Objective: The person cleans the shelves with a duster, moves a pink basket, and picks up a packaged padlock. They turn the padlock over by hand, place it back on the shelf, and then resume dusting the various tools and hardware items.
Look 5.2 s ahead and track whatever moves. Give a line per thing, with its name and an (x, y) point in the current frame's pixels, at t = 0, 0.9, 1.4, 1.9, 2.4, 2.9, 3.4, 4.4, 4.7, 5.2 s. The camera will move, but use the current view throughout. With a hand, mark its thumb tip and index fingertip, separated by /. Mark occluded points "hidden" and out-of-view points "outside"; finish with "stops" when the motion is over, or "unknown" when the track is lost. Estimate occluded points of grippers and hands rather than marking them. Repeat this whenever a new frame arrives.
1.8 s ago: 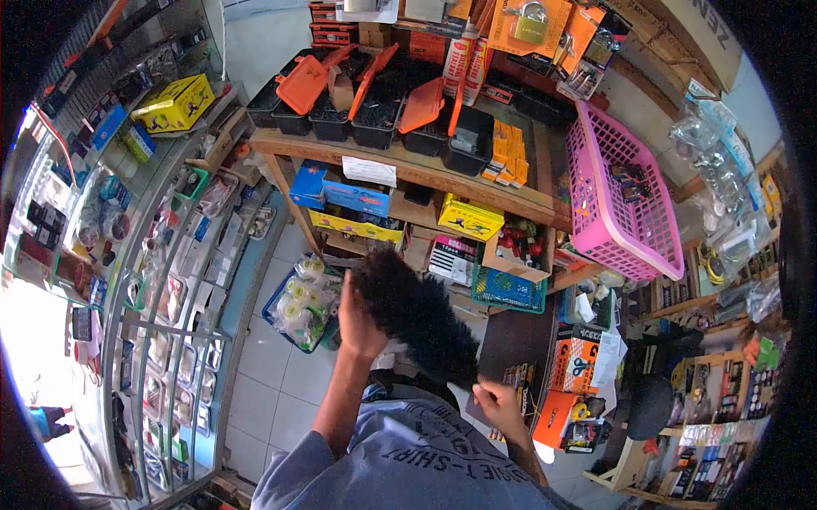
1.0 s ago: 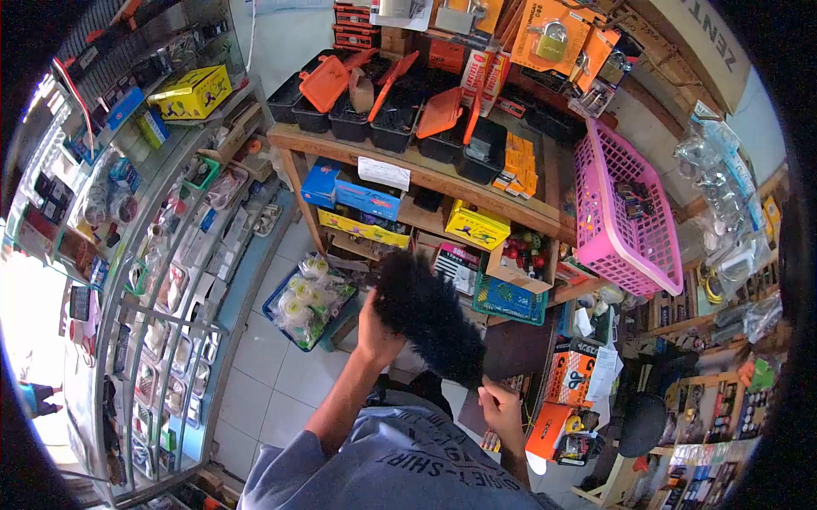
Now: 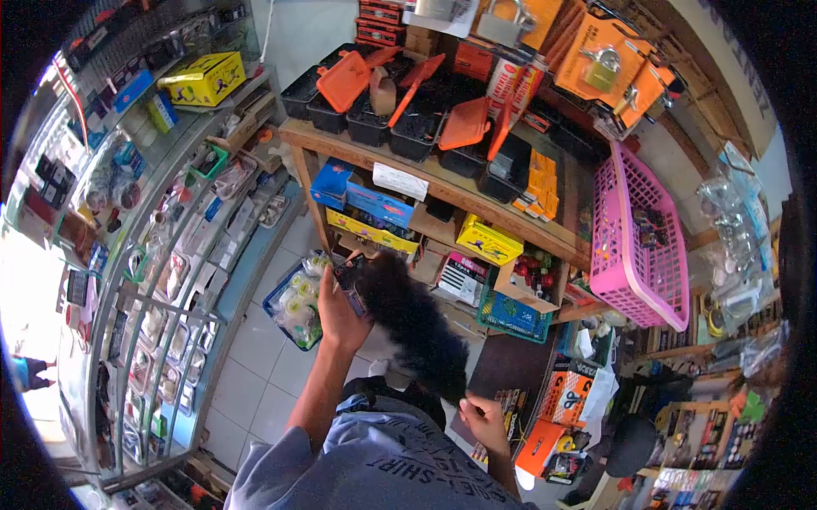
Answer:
black feather duster: (416, 326) (393, 330) (397, 327) (391, 333) (371, 330) (362, 324) (369, 328) (423, 297) (389, 318) (378, 319)
brass padlock in blue package: (350, 284) (340, 261) (345, 262) (351, 263) (328, 285) (311, 287) (330, 284) (331, 303) (316, 317) (306, 321)
left hand: (328, 266)/(363, 248) (312, 260)/(345, 238) (350, 268)/(382, 249) (321, 263)/(353, 240) (300, 294)/(326, 266) (284, 298)/(311, 272) (305, 286)/(332, 260) (298, 284)/(309, 267) (277, 291)/(342, 267) (282, 294)/(328, 273)
right hand: (462, 403)/(459, 408) (460, 388)/(459, 394) (455, 388)/(460, 401) (448, 396)/(453, 412) (438, 388)/(448, 401) (427, 392)/(429, 400) (433, 395)/(427, 393) (459, 390)/(460, 404) (449, 392)/(456, 405) (438, 379)/(443, 392)

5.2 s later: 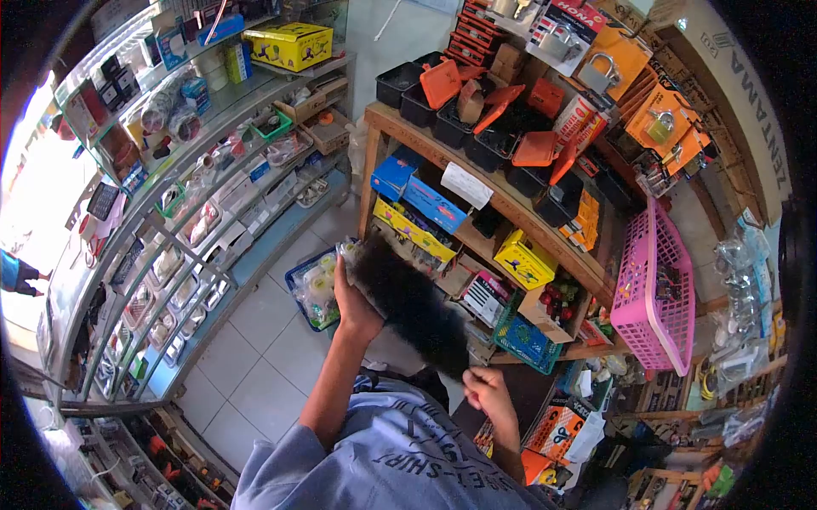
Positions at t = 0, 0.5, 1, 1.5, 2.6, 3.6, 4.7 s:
black feather duster: (414, 309) (407, 294) (421, 289) (414, 282) (483, 288) (617, 255) (617, 255)
brass padlock in blue package: (359, 286) (362, 288) (390, 301) (400, 296) (386, 296) (388, 313) (650, 275)
left hand: (342, 253)/(393, 245) (341, 259)/(379, 247) (371, 271)/(414, 264) (389, 273)/(433, 269) (356, 273)/(391, 271) (372, 281)/(397, 292) (633, 287)/(638, 270)
right hand: (464, 374)/(465, 388) (455, 365)/(464, 378) (460, 362)/(460, 369) (454, 356)/(450, 366) (494, 364)/(488, 373) (550, 356)/(543, 352) (644, 309)/(624, 306)

